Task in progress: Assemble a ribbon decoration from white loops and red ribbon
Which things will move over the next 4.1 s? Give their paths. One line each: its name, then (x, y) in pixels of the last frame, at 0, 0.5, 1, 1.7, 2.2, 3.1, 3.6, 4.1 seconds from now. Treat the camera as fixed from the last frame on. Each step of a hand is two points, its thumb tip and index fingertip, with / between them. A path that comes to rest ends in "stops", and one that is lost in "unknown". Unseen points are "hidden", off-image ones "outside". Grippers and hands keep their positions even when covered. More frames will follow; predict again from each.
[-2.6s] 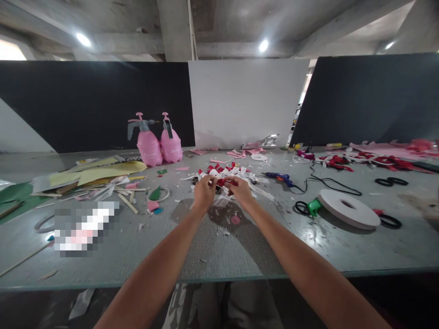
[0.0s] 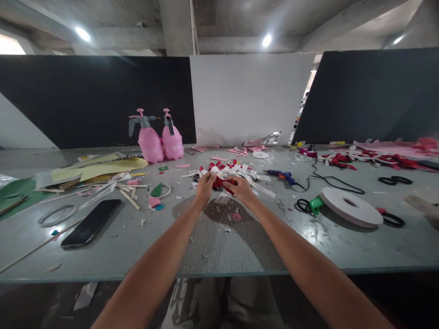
red ribbon strip: (222, 183) (223, 182) (224, 182) (224, 183) (222, 183) (224, 175) (225, 183) (225, 173)
left hand: (217, 173)/(215, 181) (221, 176)/(218, 181) (220, 175)/(218, 179) (222, 177)/(220, 180) (221, 177)/(220, 180) (203, 177)/(204, 166) (231, 183)/(230, 183) (215, 172)/(216, 169)
right hand: (223, 183)/(223, 184) (224, 182)/(223, 179) (228, 177)/(227, 181) (227, 185)/(223, 182) (227, 182)/(223, 180) (249, 173)/(248, 164) (242, 176)/(239, 167) (242, 174)/(240, 174)

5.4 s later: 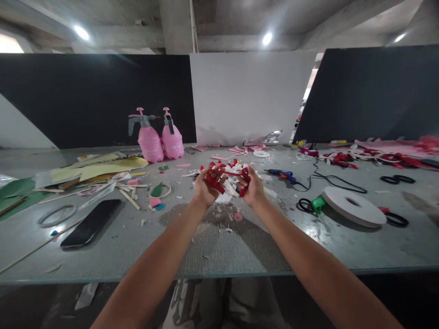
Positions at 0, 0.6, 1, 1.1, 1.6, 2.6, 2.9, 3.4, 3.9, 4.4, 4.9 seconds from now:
red ribbon strip: (227, 175) (226, 178) (226, 179) (226, 179) (228, 180) (226, 179) (229, 181) (231, 180) (230, 183) (226, 182) (226, 186)
left hand: (210, 169)/(213, 169) (220, 171)/(220, 170) (224, 173)/(219, 175) (224, 174)/(221, 174) (224, 172)/(224, 174) (226, 173)/(223, 169) (230, 180)/(226, 169) (229, 184)/(226, 167) (227, 182)/(229, 170) (226, 183)/(225, 169) (227, 179)/(225, 174)
right hand: (249, 165)/(245, 171) (232, 173)/(232, 170) (238, 170)/(237, 172) (238, 170)/(238, 172) (236, 170)/(237, 173) (230, 176)/(230, 177) (231, 177)/(229, 178) (230, 177)/(229, 178) (228, 177)/(230, 177) (227, 179)/(229, 186) (230, 184)/(229, 187)

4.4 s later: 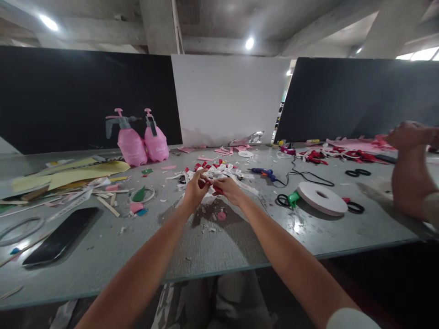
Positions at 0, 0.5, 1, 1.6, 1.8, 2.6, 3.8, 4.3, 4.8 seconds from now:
left hand: (210, 184)/(208, 171) (210, 181)/(208, 176) (208, 180)/(207, 180) (207, 179)/(206, 180) (207, 179)/(207, 181) (206, 179)/(205, 180) (205, 177)/(205, 177) (206, 179)/(206, 180) (203, 175)/(203, 176)
right hand: (210, 181)/(213, 187) (212, 186)/(212, 188) (213, 179)/(214, 182) (215, 180)/(213, 176) (216, 181)/(212, 176) (214, 178)/(212, 176) (213, 179)/(210, 178) (209, 183)/(209, 183) (209, 183)/(209, 182)

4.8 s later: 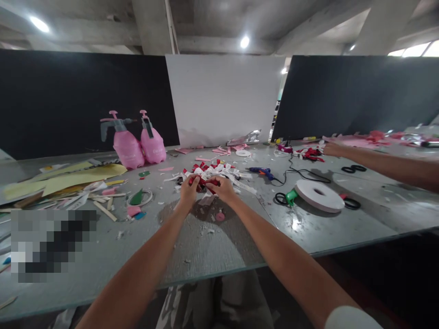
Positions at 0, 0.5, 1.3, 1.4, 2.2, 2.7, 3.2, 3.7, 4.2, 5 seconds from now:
red ribbon strip: (204, 182) (205, 165) (239, 178) (234, 181) (224, 161) (212, 179) (215, 175) (213, 181) (213, 184) (217, 183)
left hand: (200, 176)/(200, 177) (182, 174)/(180, 172) (235, 172)/(228, 180) (236, 172)/(231, 175) (203, 159)/(202, 173) (201, 168)/(203, 171) (214, 173)/(209, 172) (210, 174)/(207, 172) (209, 175)/(206, 171) (216, 186)/(214, 169)
right hand: (207, 184)/(206, 182) (233, 167)/(234, 163) (243, 160)/(249, 165) (233, 167)/(241, 173) (246, 153)/(243, 165) (228, 167)/(226, 172) (220, 173)/(219, 171) (220, 177)/(220, 175) (220, 176)/(221, 176) (217, 177)/(216, 178)

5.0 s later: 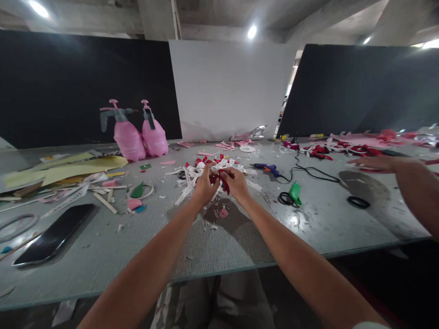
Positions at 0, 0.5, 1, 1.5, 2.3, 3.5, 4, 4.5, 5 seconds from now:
red ribbon strip: (221, 179) (221, 181) (220, 184) (218, 177) (216, 183) (223, 172) (220, 168) (217, 175) (218, 177)
left hand: (219, 182)/(218, 164) (220, 183)/(223, 169) (220, 182)/(219, 167) (211, 171)/(206, 166) (214, 168)/(212, 166) (212, 169)/(206, 177) (205, 166)/(201, 173) (204, 170)/(207, 167) (208, 168)/(210, 170)
right hand: (221, 172)/(220, 174) (218, 174)/(224, 176) (217, 177)/(219, 183) (226, 173)/(225, 168) (218, 183)/(216, 193) (224, 180)/(226, 185) (234, 168)/(230, 174) (240, 161)/(233, 168) (226, 167)/(227, 170)

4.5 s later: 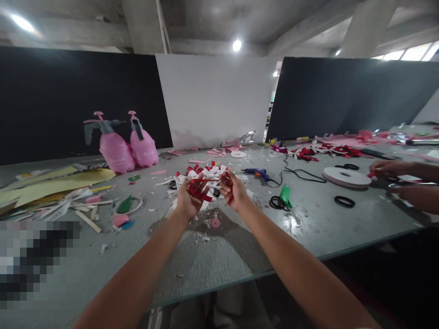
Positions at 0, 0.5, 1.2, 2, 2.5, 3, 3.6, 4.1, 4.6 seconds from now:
left hand: (194, 180)/(197, 176) (197, 178)/(200, 179) (204, 178)/(206, 178) (198, 177)/(199, 177) (207, 179)/(206, 179) (204, 177)/(202, 175) (212, 191)/(209, 174) (204, 180)/(201, 174) (193, 175)/(193, 177)
right hand: (229, 169)/(223, 176) (216, 176)/(217, 178) (221, 173)/(220, 180) (221, 176)/(222, 178) (213, 179)/(214, 181) (212, 180)/(212, 182) (208, 183)/(209, 186) (216, 177)/(217, 181) (218, 178)/(215, 179)

